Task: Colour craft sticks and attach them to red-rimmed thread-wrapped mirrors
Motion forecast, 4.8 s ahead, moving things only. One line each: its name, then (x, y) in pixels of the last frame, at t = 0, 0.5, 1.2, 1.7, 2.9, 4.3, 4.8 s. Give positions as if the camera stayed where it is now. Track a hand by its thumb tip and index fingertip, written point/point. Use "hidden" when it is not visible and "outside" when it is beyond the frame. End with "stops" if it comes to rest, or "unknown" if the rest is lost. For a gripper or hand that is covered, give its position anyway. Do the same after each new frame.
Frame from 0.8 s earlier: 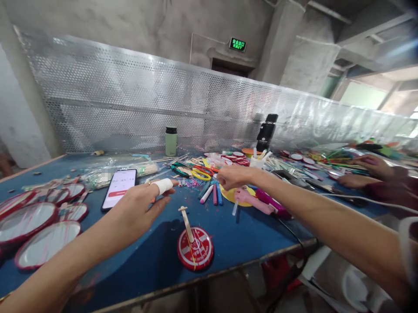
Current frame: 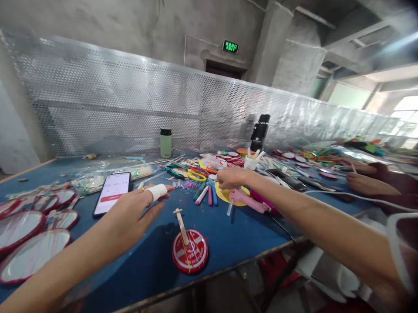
red-rimmed thread-wrapped disc with craft stick: (190, 250) (190, 250) (190, 250) (190, 250) (192, 249) (207, 253) (203, 256)
left hand: (164, 200)/(172, 194) (163, 200)/(172, 193) (165, 200)/(172, 192) (159, 195)/(165, 189) (186, 257)/(177, 223) (206, 280)/(185, 216) (190, 281)/(189, 211)
right hand: (220, 190)/(222, 186) (206, 182)/(207, 178) (211, 179)/(211, 175) (203, 186)/(206, 187) (195, 256)/(202, 229) unknown

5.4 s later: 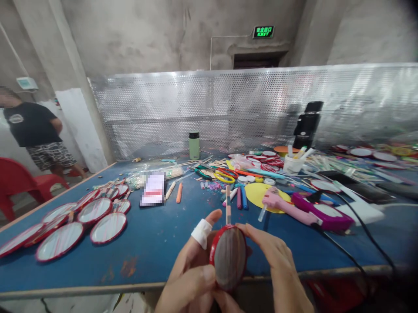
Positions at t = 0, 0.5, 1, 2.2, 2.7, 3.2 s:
red-rimmed thread-wrapped disc with craft stick: (229, 256) (232, 244) (229, 248) (229, 268) (209, 248) (188, 238)
left hand: (213, 268)/(218, 216) (206, 239)/(201, 222) (207, 234)/(200, 217) (211, 239)/(203, 220) (196, 230)/(188, 213) (175, 222)/(172, 206)
right hand: (225, 273)/(247, 230) (232, 256)/(243, 223) (227, 261)/(237, 227) (256, 226)/(249, 234) (237, 232)/(231, 241) (236, 238)/(233, 244)

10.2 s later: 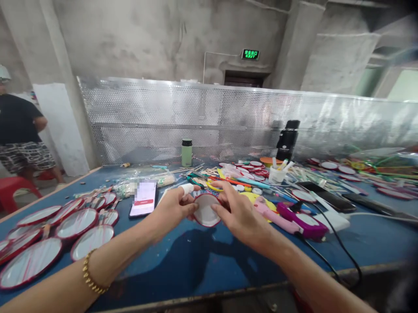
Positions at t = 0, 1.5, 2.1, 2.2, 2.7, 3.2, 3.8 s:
red-rimmed white disc without stick: (207, 210) (191, 202) (188, 197) (192, 204) (195, 207) (186, 196) (196, 216)
left hand: (200, 205)/(204, 190) (189, 198)/(186, 181) (186, 193)/(184, 180) (189, 196)/(187, 183) (192, 200)/(190, 186) (185, 190)/(185, 178) (197, 204)/(197, 192)
right hand: (214, 204)/(208, 185) (203, 188)/(201, 191) (198, 198)/(196, 197) (197, 200)/(196, 197) (193, 204)/(193, 201) (200, 206)/(197, 200) (193, 203)/(196, 196)

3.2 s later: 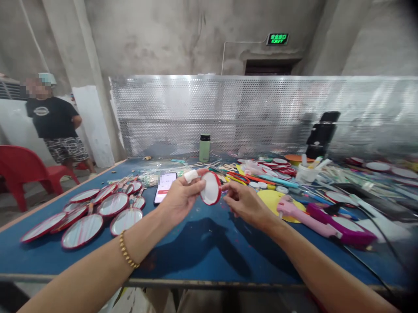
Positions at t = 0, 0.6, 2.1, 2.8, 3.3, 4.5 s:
red-rimmed white disc without stick: (210, 188) (220, 208) (220, 210) (209, 197) (204, 184) (206, 190)
left hand: (211, 182)/(209, 171) (223, 196)/(221, 185) (222, 197)/(211, 176) (205, 189)/(203, 172) (199, 179)/(194, 163) (201, 185)/(200, 170)
right hand: (223, 200)/(220, 193) (217, 196)/(219, 189) (224, 191)/(219, 201) (214, 202)/(209, 208) (204, 203)/(197, 203) (207, 202)/(206, 193)

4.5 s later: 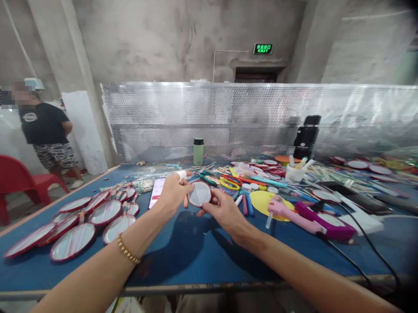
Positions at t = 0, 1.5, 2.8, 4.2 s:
red-rimmed white disc without stick: (199, 193) (199, 191) (210, 193) (206, 201)
left hand: (195, 188)/(193, 174) (195, 184)/(194, 165) (216, 208)/(217, 189) (202, 189)/(199, 170)
right hand: (201, 205)/(199, 196) (204, 198)/(205, 199) (209, 194)/(209, 198) (204, 200)/(204, 204)

